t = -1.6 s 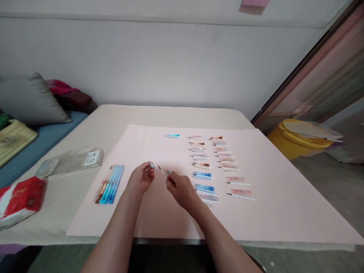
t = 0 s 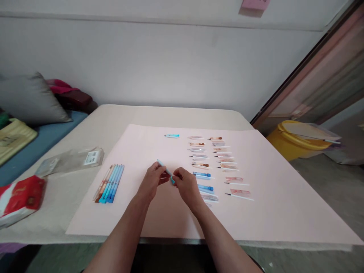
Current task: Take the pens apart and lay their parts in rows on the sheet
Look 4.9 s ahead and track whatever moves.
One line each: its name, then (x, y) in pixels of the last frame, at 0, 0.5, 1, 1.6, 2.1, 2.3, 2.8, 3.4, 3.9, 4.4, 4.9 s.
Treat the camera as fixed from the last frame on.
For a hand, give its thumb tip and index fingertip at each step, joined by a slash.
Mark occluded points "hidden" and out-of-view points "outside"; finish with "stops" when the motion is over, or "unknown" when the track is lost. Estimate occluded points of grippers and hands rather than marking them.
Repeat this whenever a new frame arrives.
light blue pen barrel: (162, 165) (157, 165) (147, 163) (140, 160) (143, 160) (147, 161) (152, 162) (153, 161) (156, 161) (155, 162) (153, 163)
blue pen cap section: (172, 180) (172, 180) (166, 176) (156, 174) (159, 175) (159, 175) (162, 176) (163, 173) (166, 173) (167, 180) (163, 177)
thin pen refill: hidden (166, 171) (158, 168) (153, 165) (155, 167) hidden hidden hidden hidden hidden hidden
left hand: (167, 167)/(166, 169) (159, 164)/(156, 165) (148, 162)/(146, 163) (144, 158)/(140, 160) (145, 158)/(142, 160) (149, 159)/(146, 161) (154, 161)/(154, 163) (155, 160)/(156, 162) (158, 162)/(160, 163) (158, 160)/(159, 162) (157, 161)/(157, 162)
right hand: (176, 177)/(174, 178) (177, 172)/(175, 175) (173, 178)/(172, 178) (168, 178)/(166, 177) (171, 178)/(168, 179) (170, 179)/(167, 180) (170, 178)/(169, 181) (171, 176)/(168, 175) (172, 174)/(172, 183) (167, 175)/(165, 182) (168, 176)/(166, 183)

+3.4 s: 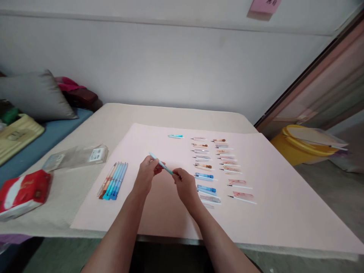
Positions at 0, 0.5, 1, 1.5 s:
right hand: (174, 176)/(171, 175) (176, 174)/(175, 183) (171, 174)/(169, 181) (171, 175)/(169, 182)

